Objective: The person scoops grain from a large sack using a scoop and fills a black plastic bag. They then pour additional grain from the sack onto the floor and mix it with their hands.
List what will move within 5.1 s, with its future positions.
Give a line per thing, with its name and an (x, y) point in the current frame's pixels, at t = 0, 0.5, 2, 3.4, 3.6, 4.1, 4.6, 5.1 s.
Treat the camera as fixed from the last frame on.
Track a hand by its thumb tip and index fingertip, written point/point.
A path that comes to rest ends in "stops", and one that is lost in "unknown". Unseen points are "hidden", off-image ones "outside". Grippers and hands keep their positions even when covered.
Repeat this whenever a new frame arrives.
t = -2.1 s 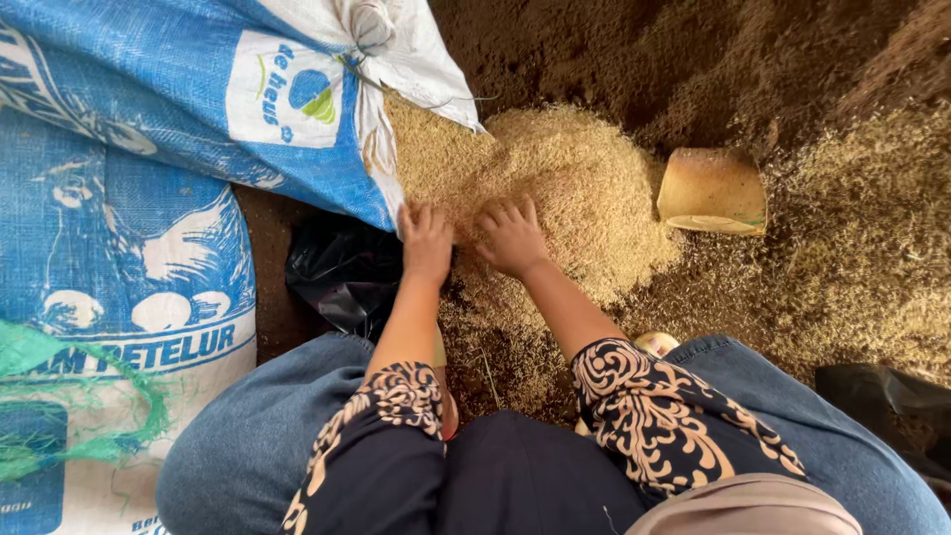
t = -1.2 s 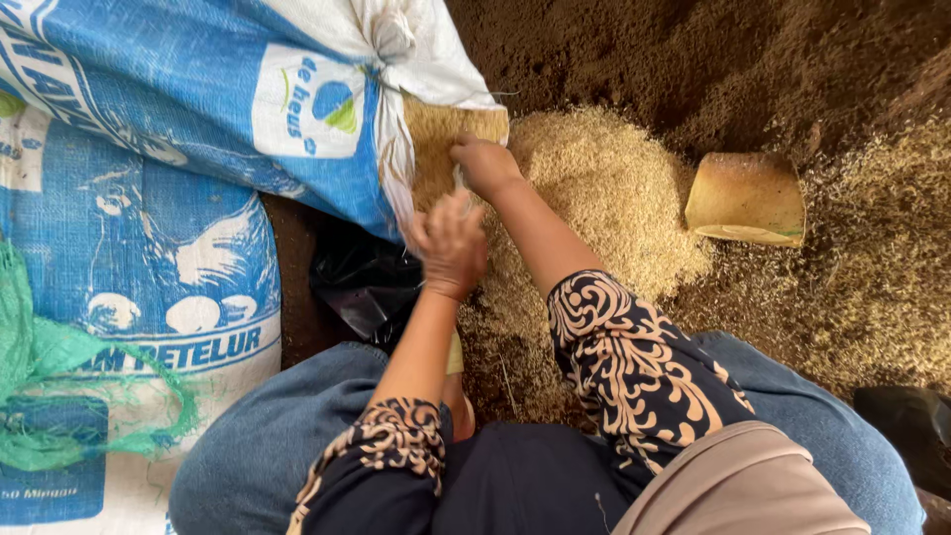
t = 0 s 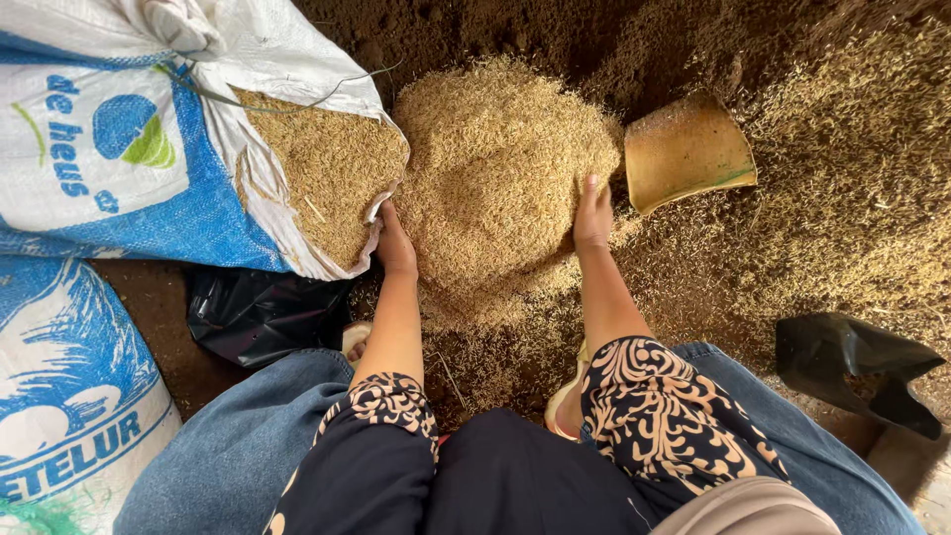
left hand: (384, 201)/(379, 199) (420, 196)/(410, 198) (485, 175)/(448, 196) (484, 174)/(455, 174) (457, 208)/(447, 209) (470, 260)/(442, 291) (452, 195)/(445, 192) (496, 302)/(501, 308)
right hand: (593, 174)/(610, 183) (590, 159)/(583, 164) (543, 164)/(573, 170) (540, 166)/(557, 152) (567, 189)/(587, 191) (539, 264)/(570, 279) (574, 178)/(580, 176) (516, 296)/(516, 303)

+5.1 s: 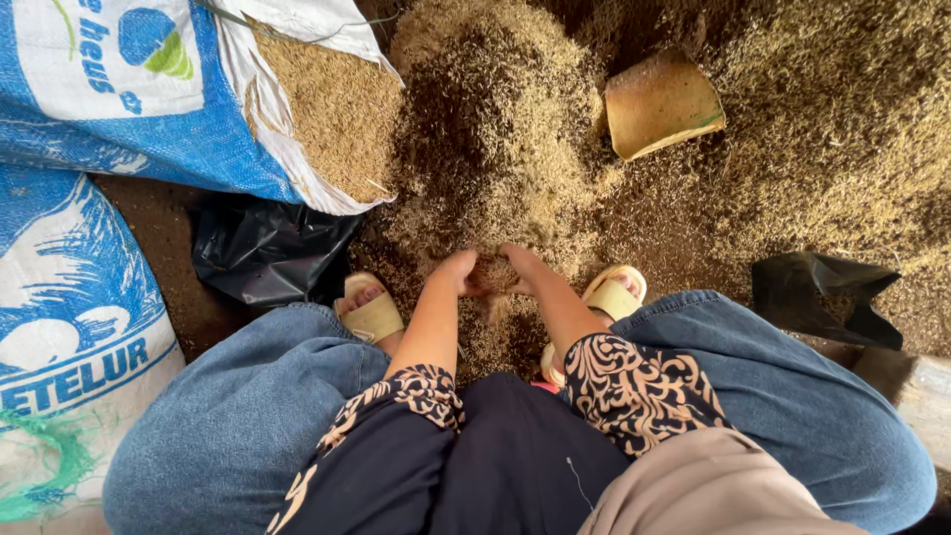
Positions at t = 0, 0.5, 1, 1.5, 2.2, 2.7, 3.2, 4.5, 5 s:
pile of grain husks and soil: (493, 131) (494, 125) (492, 121) (493, 122) (503, 115) (494, 121) (493, 110) (499, 115) (501, 124)
left hand: (481, 258)/(486, 265) (459, 141)/(449, 132) (401, 207)/(372, 214) (433, 186)/(434, 191) (452, 145)/(449, 142) (461, 193)/(433, 214) (458, 121)/(443, 101) (419, 207)/(393, 209) (452, 174)/(459, 168)
right hand: (501, 249)/(500, 257) (536, 121)/(516, 131) (578, 165)/(607, 167) (552, 162)/(549, 178) (555, 104)/(589, 112) (514, 184)/(546, 193) (550, 115)/(578, 137) (538, 166)/(542, 156) (540, 168)/(529, 182)

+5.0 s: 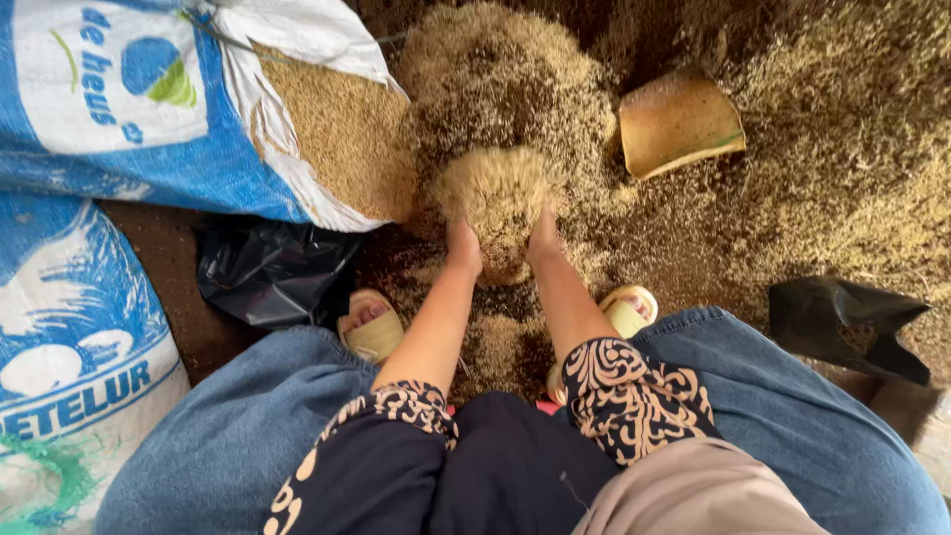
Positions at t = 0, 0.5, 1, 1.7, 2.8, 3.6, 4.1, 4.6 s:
pile of grain husks and soil: (508, 141) (505, 140) (502, 147) (501, 154) (504, 167) (495, 125) stops
left hand: (457, 194)/(465, 185) (465, 207)/(450, 209) (490, 220)/(458, 228) (467, 291)/(460, 300) (492, 297)/(495, 301) (416, 211)/(416, 223) (425, 197)/(430, 199) (462, 148)/(452, 156)
right hand: (549, 186)/(537, 198) (571, 174)/(587, 181) (519, 217)/(551, 230) (540, 282)/(544, 290) (502, 306)/(490, 318) (580, 154)/(599, 158) (572, 137)/(566, 157) (543, 150)/(559, 123)

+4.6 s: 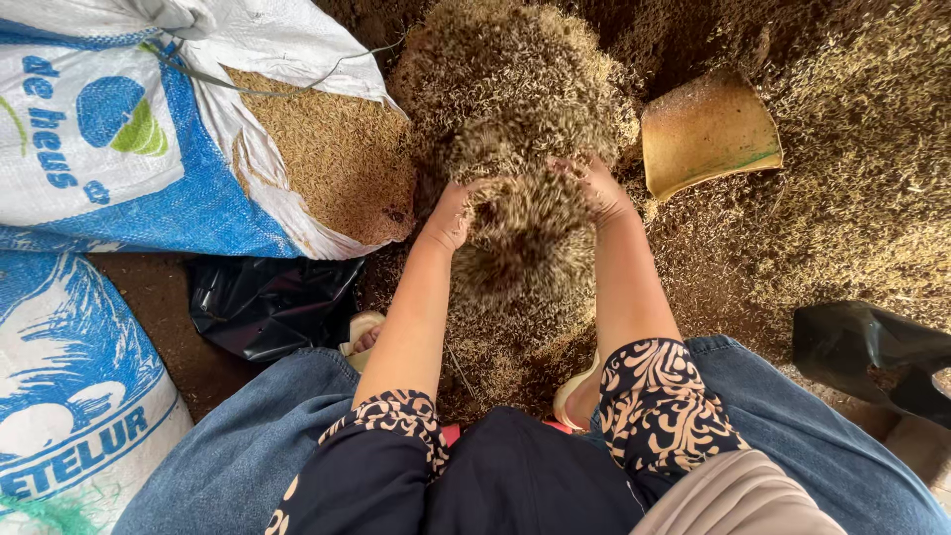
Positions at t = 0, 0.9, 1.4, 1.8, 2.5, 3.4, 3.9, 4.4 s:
pile of grain husks and soil: (514, 141) (516, 139) (511, 137) (511, 130) (516, 117) (518, 129) stops
left hand: (477, 166)/(466, 171) (419, 190)/(418, 210) (423, 194)/(431, 215) (445, 187)/(438, 182) (416, 133)/(404, 122) (425, 168)/(379, 153) (448, 176)/(411, 159) (411, 161)/(364, 142)
right hand: (563, 169)/(578, 138) (673, 115)/(685, 109) (599, 120)/(600, 138) (577, 122)/(578, 132) (551, 101)/(536, 86) (570, 116)/(557, 114) (555, 121)/(539, 120) (556, 121)/(544, 119)

